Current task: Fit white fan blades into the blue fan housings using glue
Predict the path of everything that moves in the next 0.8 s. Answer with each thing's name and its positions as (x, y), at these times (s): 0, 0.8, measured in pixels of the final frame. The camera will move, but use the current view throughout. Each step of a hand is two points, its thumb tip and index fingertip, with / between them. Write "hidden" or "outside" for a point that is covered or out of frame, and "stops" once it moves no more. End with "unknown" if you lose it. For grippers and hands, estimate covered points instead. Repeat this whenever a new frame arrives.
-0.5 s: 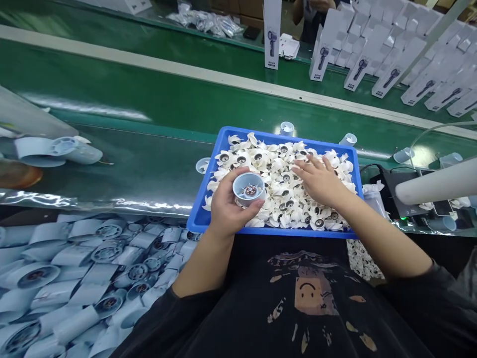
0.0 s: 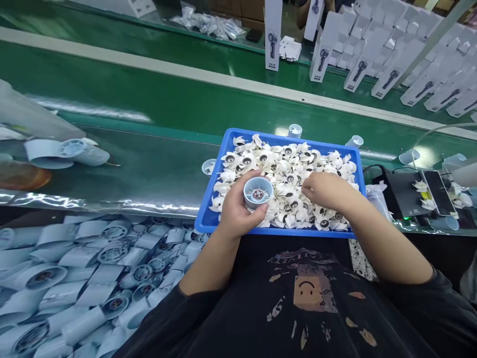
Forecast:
light blue fan housing: (258, 192) (283, 215)
white fan blade: (304, 188) (300, 207)
left hand: (266, 204)/(260, 173) (294, 226)/(292, 201)
right hand: (305, 191)/(303, 193) (302, 213)/(296, 206)

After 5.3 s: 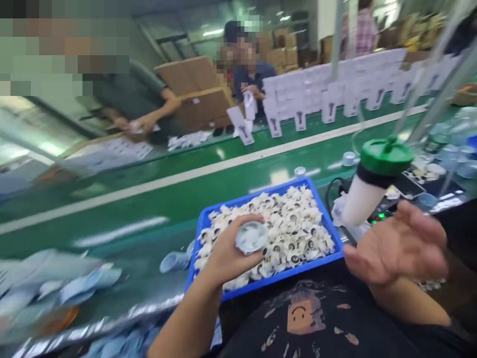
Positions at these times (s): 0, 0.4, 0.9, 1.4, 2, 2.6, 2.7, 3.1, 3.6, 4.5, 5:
light blue fan housing: (251, 238) (274, 267) (271, 259) (265, 255) (257, 252) (263, 261) (251, 268) (247, 269) (266, 263) (271, 259) (268, 269)
white fan blade: (251, 237) hidden hidden hidden (256, 250) (264, 259) hidden hidden hidden hidden hidden
left hand: (258, 244)/(259, 221) (278, 264)/(278, 255) (276, 257)/(272, 251) (271, 254)/(265, 248) (270, 247)/(263, 235) (263, 276)/(264, 239) (263, 289)/(262, 248) (248, 289)/(246, 257) (266, 271)/(267, 260) (275, 271)/(270, 257) (267, 279)/(267, 266)
right hand: (324, 240)/(329, 215) (271, 263)/(274, 262) (270, 261)/(270, 260) (261, 256)/(261, 256) (255, 286)/(260, 254) (266, 261)/(268, 256) (266, 266)/(262, 261) (261, 266)/(259, 267) (265, 265)/(280, 265) (276, 256)/(288, 257) (272, 270)/(281, 267)

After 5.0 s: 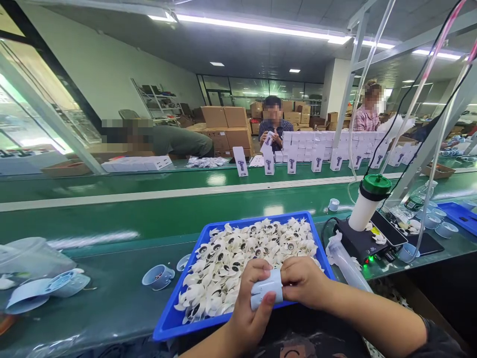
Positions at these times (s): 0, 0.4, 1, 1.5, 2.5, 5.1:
light blue fan housing: (267, 288) (271, 286) (273, 291) (277, 297) (259, 268) (274, 210)
white glue dispenser with green cap: (367, 203) (367, 203) (367, 203) (367, 203) (367, 203) (352, 218)
left hand: (268, 293)/(270, 279) (273, 291)/(275, 278) (275, 302)/(277, 282) (277, 316)/(278, 292) (248, 254)/(258, 256) (231, 288)/(225, 259)
right hand: (268, 293)/(276, 295) (272, 296)/(278, 296) (281, 303)/(282, 298) (279, 309)/(285, 303) (272, 302)/(262, 272) (347, 200)/(331, 196)

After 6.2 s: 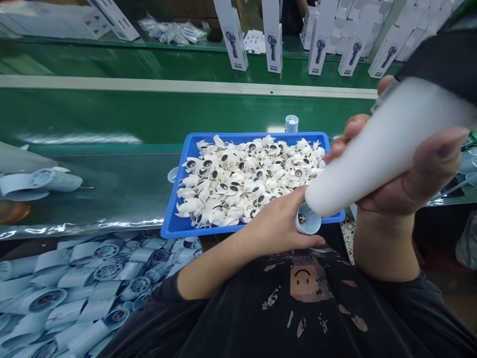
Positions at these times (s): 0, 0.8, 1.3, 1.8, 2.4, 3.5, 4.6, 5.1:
light blue fan housing: (308, 219) (237, 184) (241, 187) (246, 196) (261, 208) (219, 148) (274, 123) (274, 123)
white fan blade: hidden hidden hidden hidden (260, 206) (216, 146) hidden hidden
white glue dispenser with green cap: (402, 131) (448, 118) (448, 118) (448, 118) (448, 118) (448, 118) hidden hidden
left hand: (317, 235)/(317, 195) (242, 192)/(229, 167) (246, 198)/(235, 173) (251, 211)/(242, 185) (265, 217)/(260, 196) (235, 153)/(223, 127) (172, 261)/(163, 264) (82, 250)/(49, 249)

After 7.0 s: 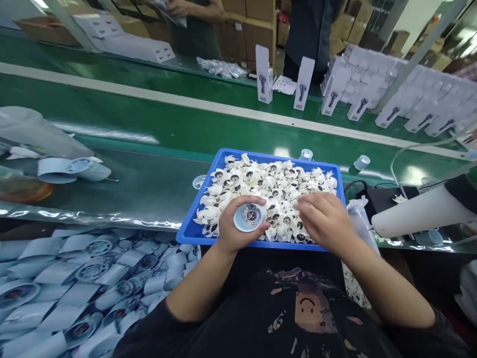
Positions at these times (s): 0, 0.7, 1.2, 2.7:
light blue fan housing: (248, 217) (258, 205) (265, 232) (275, 220)
white fan blade: hidden hidden (267, 232) (276, 220)
left hand: (269, 222)/(257, 202) (270, 214)/(259, 193) (273, 238)/(274, 216) (288, 231)/(283, 207)
right hand: (292, 205)/(288, 198) (282, 188)/(287, 183) (273, 237)/(266, 230) (299, 271)/(286, 228)

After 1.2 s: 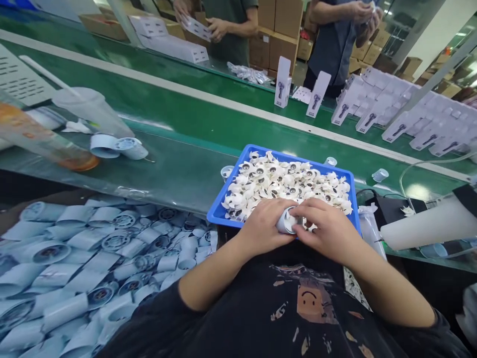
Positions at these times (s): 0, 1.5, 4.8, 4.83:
light blue fan housing: (288, 221) (298, 211) (349, 164) (349, 164)
light blue fan housing: hidden hidden (208, 207) (234, 210)
white fan blade: (291, 220) (301, 210) hidden hidden
white glue dispenser with green cap: (436, 221) (436, 221) (447, 215) (453, 211)
left hand: (294, 227)/(298, 208) (307, 223)/(305, 201) (251, 214)/(240, 178) (251, 214)/(240, 178)
right hand: (297, 224)/(290, 218) (324, 251)/(310, 218) (449, 220)/(431, 195) (456, 221)/(435, 191)

